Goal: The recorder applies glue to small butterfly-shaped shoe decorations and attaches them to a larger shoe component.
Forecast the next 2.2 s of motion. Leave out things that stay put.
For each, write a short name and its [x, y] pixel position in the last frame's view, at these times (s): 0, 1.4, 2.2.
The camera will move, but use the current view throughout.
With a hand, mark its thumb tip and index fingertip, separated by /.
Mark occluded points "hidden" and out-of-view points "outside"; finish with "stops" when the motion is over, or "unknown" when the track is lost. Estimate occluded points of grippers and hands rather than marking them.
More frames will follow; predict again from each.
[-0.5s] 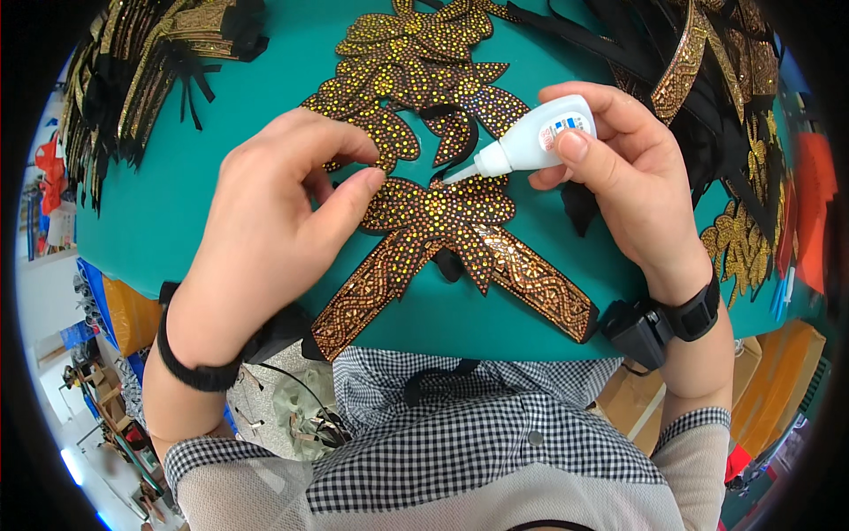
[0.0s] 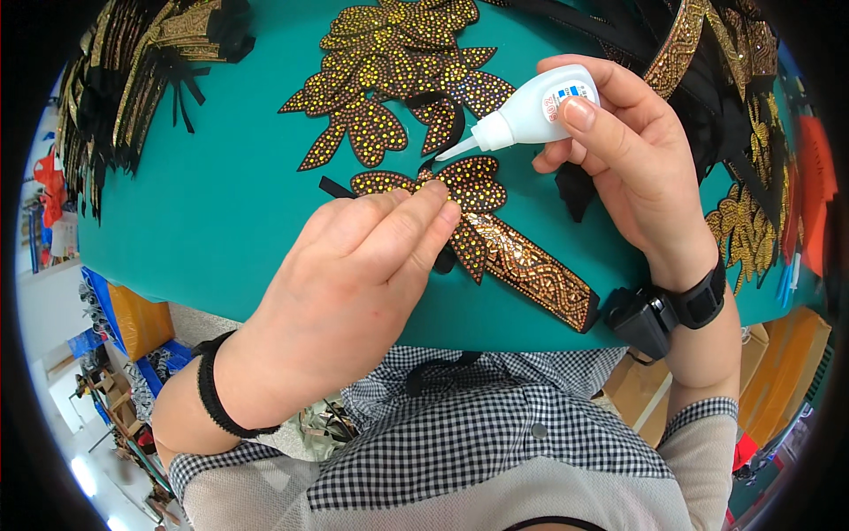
left hand: [398, 266]/[451, 211] [470, 355]/[454, 223] [447, 325]/[453, 227]

